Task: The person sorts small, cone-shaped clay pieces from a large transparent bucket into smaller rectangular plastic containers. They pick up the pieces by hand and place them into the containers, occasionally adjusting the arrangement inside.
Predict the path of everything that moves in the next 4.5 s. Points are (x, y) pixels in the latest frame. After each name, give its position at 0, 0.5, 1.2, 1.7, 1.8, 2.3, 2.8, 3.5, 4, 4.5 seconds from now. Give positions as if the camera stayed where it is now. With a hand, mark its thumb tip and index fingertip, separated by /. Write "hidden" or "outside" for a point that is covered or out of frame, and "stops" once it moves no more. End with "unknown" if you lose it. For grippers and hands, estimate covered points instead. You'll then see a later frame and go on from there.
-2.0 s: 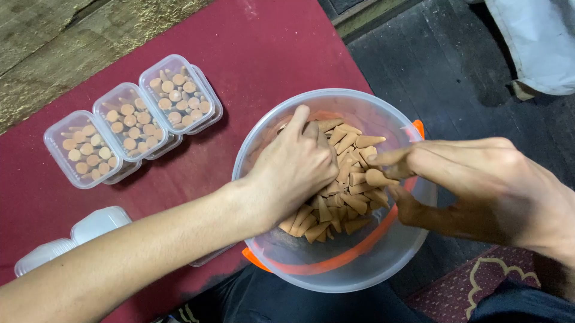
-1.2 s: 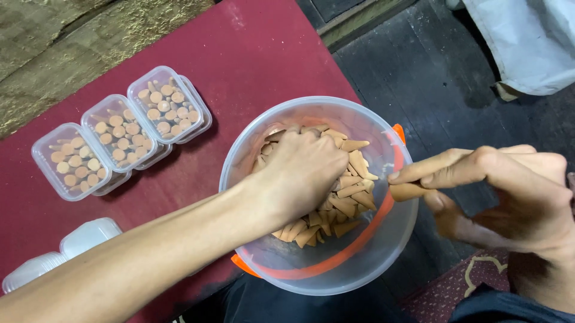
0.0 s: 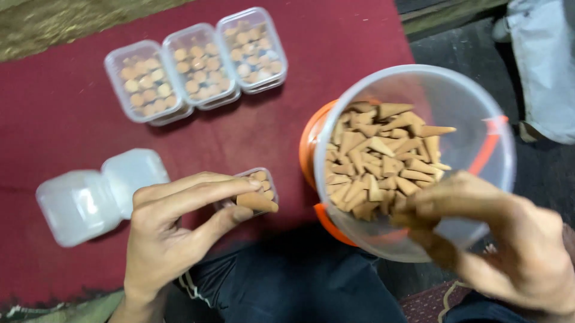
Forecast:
brown clay cone: (404, 218) (263, 299) (245, 218) (267, 207) (267, 205) (274, 207) (270, 209) (280, 198) (274, 198) (269, 195)
brown clay cone: (257, 203) (220, 211) hidden hidden hidden hidden hidden hidden hidden hidden
left hand: (251, 205)/(256, 185) (222, 220)/(219, 210) (238, 215)/(235, 207) (245, 224)/(232, 205) (248, 225)/(233, 208) (255, 230)/(236, 203) (246, 228)/(232, 214) (248, 225)/(230, 205) stops
right hand: (420, 240)/(422, 206) (282, 320)/(273, 301) (250, 229)/(250, 219) (263, 218)/(243, 205) (263, 217)/(244, 203) (269, 211)/(256, 214) (259, 214)/(242, 210) (269, 201)/(252, 192) (260, 205)/(249, 197) (258, 198)/(259, 182)

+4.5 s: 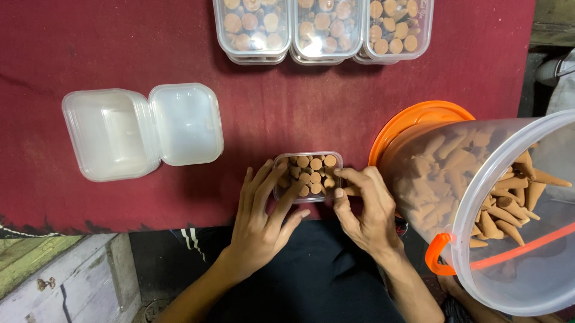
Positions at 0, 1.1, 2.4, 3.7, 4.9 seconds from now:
brown clay cone: (351, 190) (292, 171) hidden hidden hidden
left hand: (310, 207)/(301, 182) (300, 202)/(281, 170) (297, 198)/(285, 170) (282, 171)/(285, 169) (370, 259)/(368, 240)
right hand: (339, 190)/(341, 172) (291, 177)/(294, 175) (330, 174)/(319, 160) (302, 176)/(299, 164) (409, 305)/(412, 288)

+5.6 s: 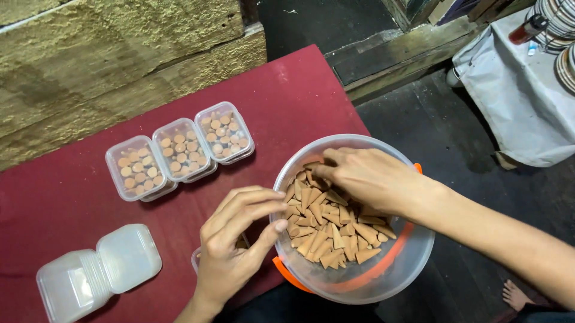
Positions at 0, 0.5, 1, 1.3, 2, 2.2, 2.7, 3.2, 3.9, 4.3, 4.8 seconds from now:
left hand: (286, 220)/(286, 208) (299, 191)/(298, 178) (302, 198)/(300, 178) (344, 210)/(336, 182) (297, 204)/(307, 197) (296, 205)/(299, 201) (303, 200)/(302, 203) (310, 207)/(307, 203) (301, 204)/(312, 202) (305, 193)/(334, 168) (295, 208)/(314, 208)
right hand: (362, 188)/(318, 166) (342, 184)/(315, 173) (342, 186)/(344, 179) (342, 194)/(344, 184) (366, 178)/(343, 165) (363, 181)/(348, 170) (367, 183)/(348, 177) (370, 211)/(374, 215) (372, 185)/(349, 165) (338, 195)/(340, 200) (385, 181)/(357, 167)

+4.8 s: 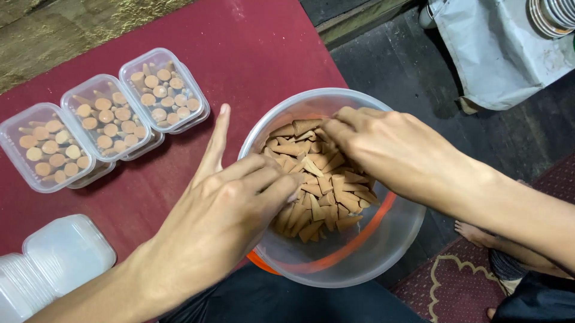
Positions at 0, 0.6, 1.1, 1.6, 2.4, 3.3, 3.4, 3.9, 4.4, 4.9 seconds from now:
brown clay cone: hidden (287, 206) (243, 231) (177, 269) (162, 266) hidden hidden hidden hidden hidden
left hand: (267, 191)/(291, 188) (290, 209)/(289, 196) (248, 235)/(246, 217) (183, 277)/(178, 264) (161, 266)/(156, 265) (171, 273)/(149, 255) (172, 273)/(148, 257) (172, 272)/(152, 257) (179, 273)/(154, 256) (178, 272)/(159, 255)
right hand: (370, 143)/(338, 129) (327, 131)/(334, 146) (336, 131)/(335, 133) (332, 257)/(309, 210) (183, 291)/(178, 280) (197, 271)/(169, 254) (197, 269)/(169, 251) (206, 271)/(180, 247) (192, 269)/(170, 252) (169, 273)/(169, 267)

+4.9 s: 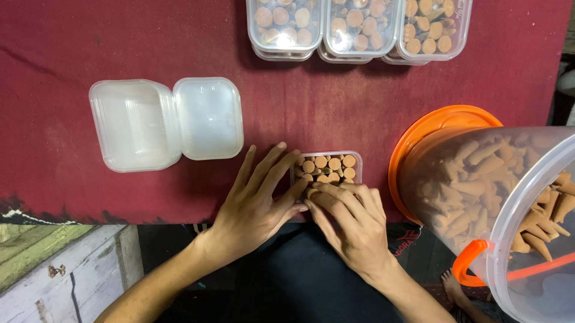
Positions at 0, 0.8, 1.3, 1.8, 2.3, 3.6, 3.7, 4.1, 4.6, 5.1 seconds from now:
left hand: (309, 204)/(305, 178) (298, 200)/(301, 180) (306, 212)/(304, 188) (314, 208)/(320, 183) (315, 187)/(315, 170) (309, 165)/(310, 156) (304, 169)/(309, 163) (305, 170)/(315, 156) (305, 173)/(320, 157) (299, 178)/(308, 171)
right hand: (309, 202)/(315, 197) (305, 208)/(309, 195) (338, 203)/(338, 190) (331, 193)/(333, 185) (330, 175)/(329, 159) (326, 175)/(327, 159) (328, 173)/(327, 161) (331, 172)/(336, 155) (329, 172)/(331, 157) (358, 178)/(352, 168)

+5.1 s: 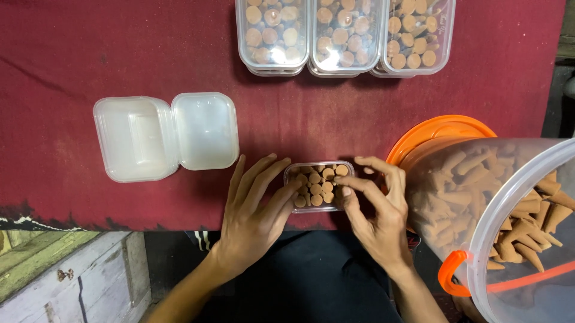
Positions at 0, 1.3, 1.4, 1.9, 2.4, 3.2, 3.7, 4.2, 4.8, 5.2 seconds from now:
left hand: (290, 188)/(297, 182) (298, 200)/(296, 181) (300, 198)/(297, 182) (303, 197)/(298, 182) (291, 204)/(291, 197) (300, 205)/(293, 188) (300, 205)/(294, 184) (214, 199)/(190, 180) (215, 210)/(168, 182) (225, 218)/(162, 187)
right hand: (346, 189)/(340, 179) (312, 202)/(315, 184) (311, 201)/(316, 183) (312, 196)/(315, 182) (354, 191)/(345, 186) (344, 205)/(338, 196) (330, 195)/(326, 185) (293, 179)/(289, 164) (202, 126)/(197, 99) (207, 119)/(209, 111)

